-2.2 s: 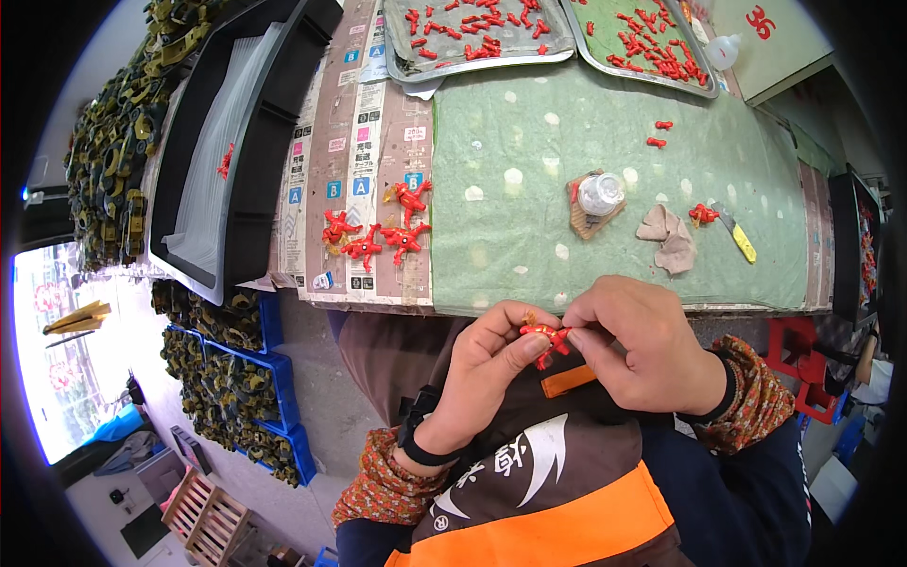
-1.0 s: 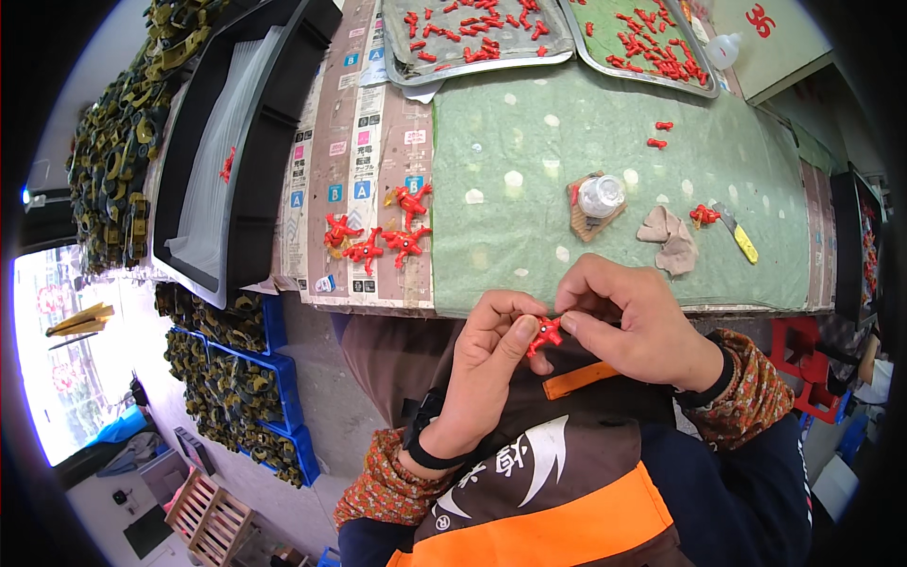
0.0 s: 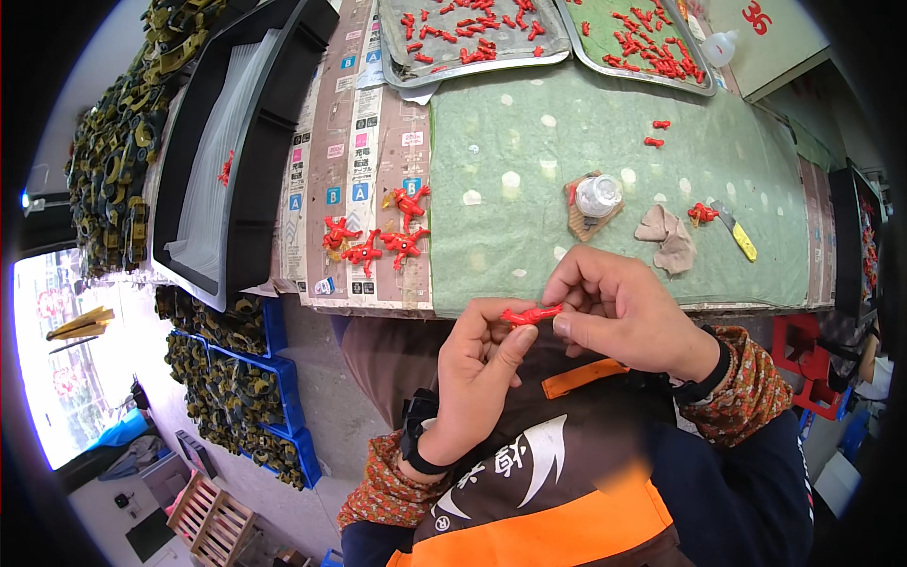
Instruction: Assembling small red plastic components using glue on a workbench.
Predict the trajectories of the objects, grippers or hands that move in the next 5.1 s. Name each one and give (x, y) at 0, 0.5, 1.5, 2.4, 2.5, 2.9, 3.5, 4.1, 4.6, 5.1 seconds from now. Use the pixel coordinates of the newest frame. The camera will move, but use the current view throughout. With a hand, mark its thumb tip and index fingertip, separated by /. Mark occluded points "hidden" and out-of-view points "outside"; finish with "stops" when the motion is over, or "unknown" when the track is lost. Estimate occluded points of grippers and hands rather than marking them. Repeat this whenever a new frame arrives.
red plastic toy figure: (530, 316) (528, 317) (529, 322) (530, 322) (530, 322) (531, 323) (530, 324) (532, 328) (530, 343) (535, 338)
left hand: (528, 328)/(526, 308) (516, 325)/(526, 321) (530, 333)/(533, 326) unknown
right hand: (558, 322)/(556, 308) (562, 326)/(558, 308) (562, 322)/(562, 318) (561, 323)/(563, 316) (561, 324)/(562, 317) (562, 325)/(561, 317) (560, 323)/(553, 301) (559, 322)/(562, 311) (562, 334)/(557, 310) (558, 342)/(562, 325)

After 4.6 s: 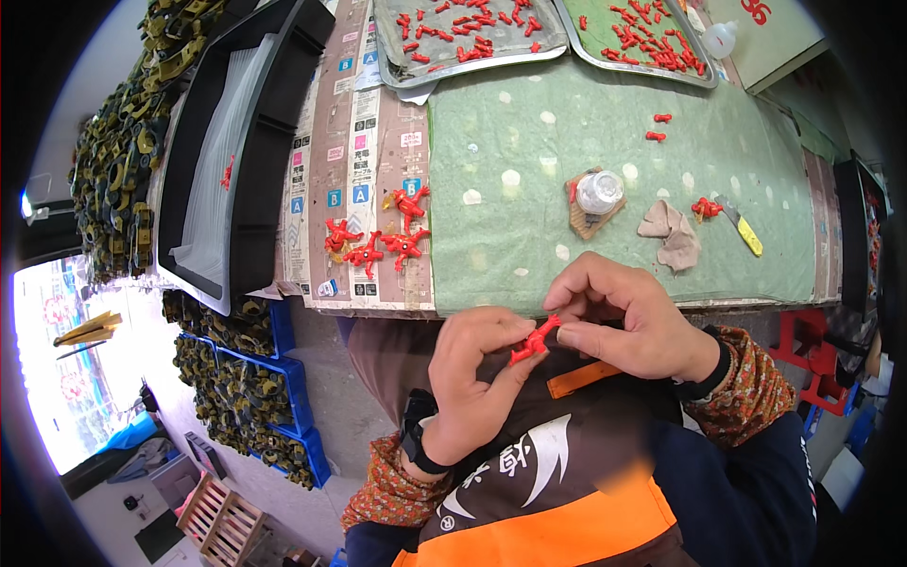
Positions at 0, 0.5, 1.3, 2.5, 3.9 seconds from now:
red plastic toy figure: (533, 343) (537, 338) (537, 341) (426, 259) (432, 257)
left hand: (532, 347)/(527, 330) (518, 346)/(529, 341) (520, 353)/(531, 345) (415, 277)/(407, 240) (576, 350)/(589, 328)
right hand: (564, 334)/(559, 309) (561, 342)/(564, 325) (558, 339)/(568, 329) (686, 157)/(685, 142) (704, 245)/(713, 225)

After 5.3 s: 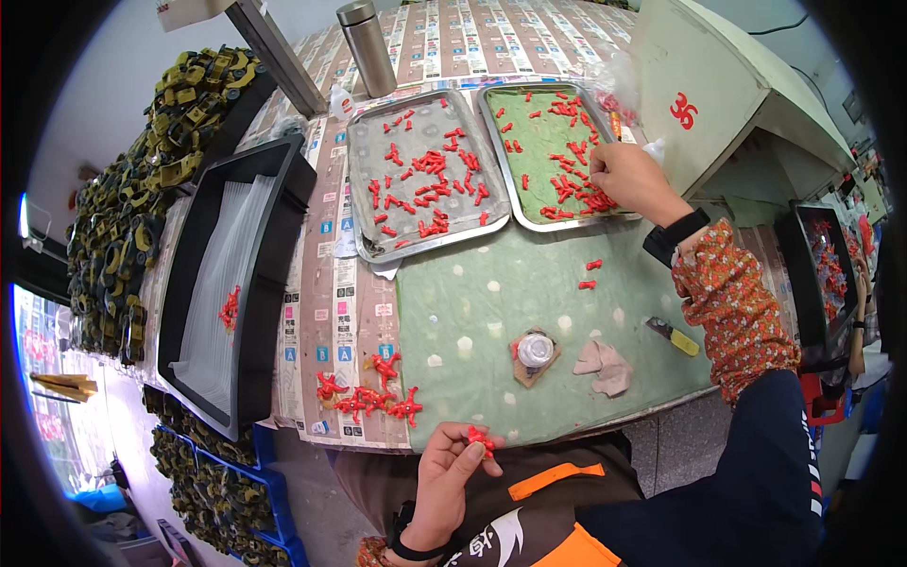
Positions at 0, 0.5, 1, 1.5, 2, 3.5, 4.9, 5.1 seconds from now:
red plastic toy figure: (479, 439) (482, 441) (511, 429) (506, 447) (488, 444) (478, 440) (483, 446) (480, 454)
small red plastic limb: hidden (587, 171) (561, 387) (527, 439) (538, 428) (553, 344) (528, 421) (500, 450)
left hand: (475, 443)/(477, 431) (478, 445)/(483, 433) (517, 438)/(519, 417) (521, 447)/(526, 438) (503, 446)/(512, 428) (483, 449)/(482, 427) (487, 451)/(481, 436) (486, 460)/(473, 441)
right hand: (601, 176)/(603, 174) (596, 175)/(601, 167) (562, 389)/(567, 378) (541, 443)/(535, 429) (547, 426)/(550, 423) (571, 343)/(572, 337) (537, 416)/(543, 414) (511, 446)/(517, 443)

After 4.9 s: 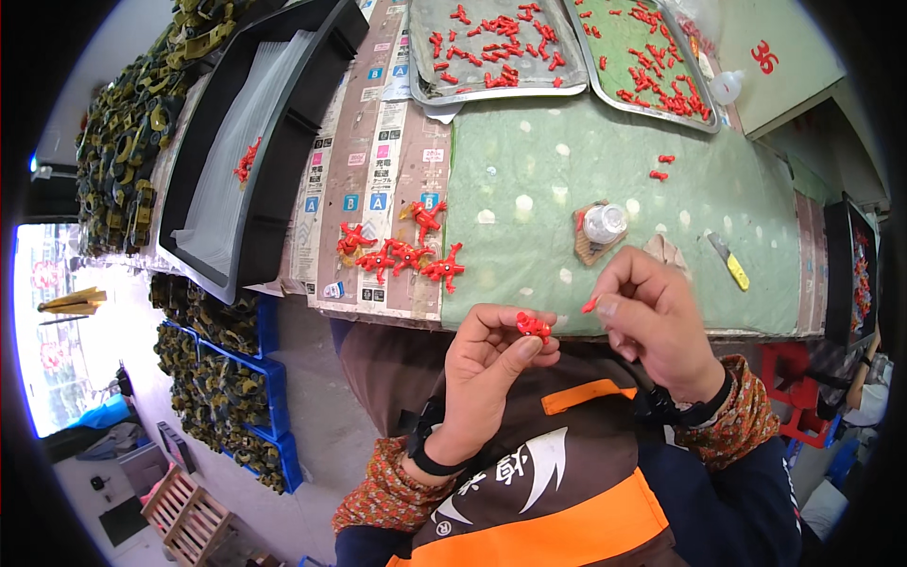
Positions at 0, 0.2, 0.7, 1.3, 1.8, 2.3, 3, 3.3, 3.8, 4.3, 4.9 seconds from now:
red plastic toy figure: (533, 327) (527, 337) (524, 346) (523, 350) (528, 354) (530, 355) (535, 361) (534, 361) (529, 350) stops
small red plastic limb: (590, 305) (554, 334) (541, 345) (537, 352) (538, 358) (540, 356) (543, 362) (542, 363) (545, 345) stops
left hand: (531, 338)/(526, 319) (529, 348)/(518, 323) (527, 356)/(513, 337) (521, 355)/(522, 345) (519, 354)/(523, 346) (523, 358)/(525, 349) (521, 361)/(529, 355) (523, 362)/(529, 354) (532, 361)/(522, 344) (525, 357)/(518, 338) (530, 365)/(524, 345)
right hand: (602, 299)/(607, 300) (567, 330)/(573, 329) (552, 341)/(560, 343) (547, 350)/(555, 352) (546, 356)/(560, 355) (546, 355)/(561, 358) (550, 361)/(561, 362) (550, 363)/(559, 364) (558, 354)/(559, 343) (557, 353)/(562, 336) (556, 358)/(566, 349)

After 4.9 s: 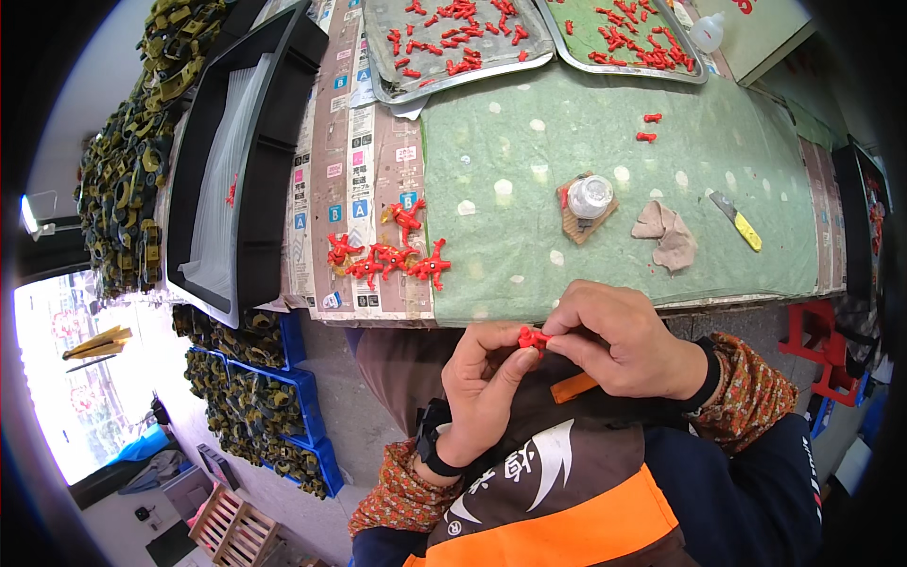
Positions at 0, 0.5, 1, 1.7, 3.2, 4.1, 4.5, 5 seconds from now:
red plastic toy figure: (530, 337) (530, 341) (532, 342) (532, 344) (534, 355) (482, 308) (474, 304) (472, 299)
left hand: (530, 354)/(522, 334) (532, 356)/(524, 336) (533, 358)/(523, 338) (533, 359)/(523, 340) (522, 356)/(517, 363) (483, 324)/(461, 301) (472, 319)/(459, 294) (470, 310)/(459, 286)
right hand: (554, 345)/(562, 335) (555, 348)/(565, 338) (556, 348)/(564, 338) (556, 349)/(564, 340) (547, 351)/(553, 346) (535, 60)/(536, 54) (503, 26)/(501, 25) (485, 39)/(482, 35)

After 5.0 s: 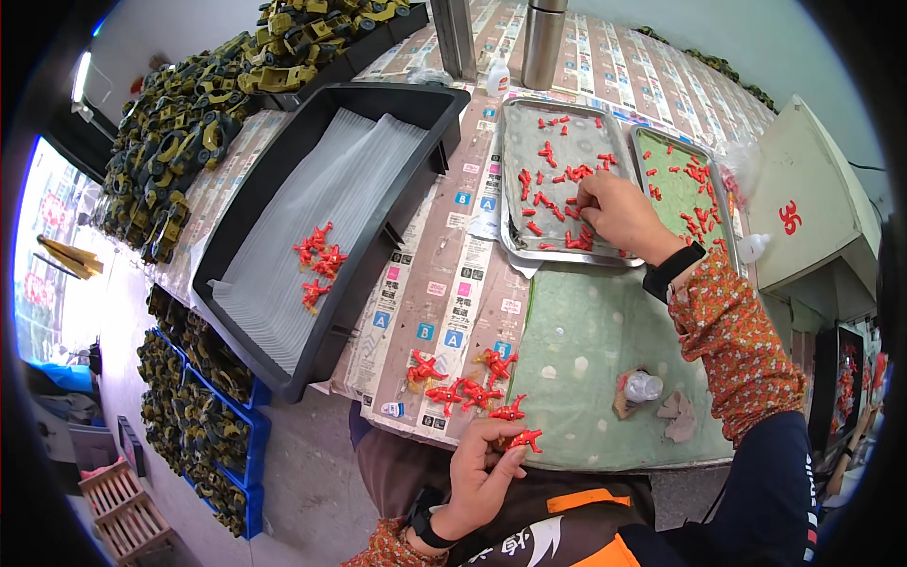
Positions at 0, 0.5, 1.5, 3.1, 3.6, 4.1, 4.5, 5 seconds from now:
red plastic toy figure: (523, 439) (523, 443) (565, 473) (578, 482) (572, 476) (568, 471) stops
small red plastic limb: (575, 211) (590, 234) (587, 466) (583, 469) (621, 442) (661, 384) stops
left hand: (519, 448)/(514, 427) (513, 450)/(516, 432) (576, 472)/(579, 463) (570, 476)/(574, 470) (571, 476)/(572, 460) (566, 477)/(566, 459) stops
right hand: (590, 212)/(588, 206) (600, 234)/(601, 224) (599, 471)/(603, 458) (592, 466)/(593, 467) (629, 442)/(634, 439) (670, 392)/(674, 384) stops

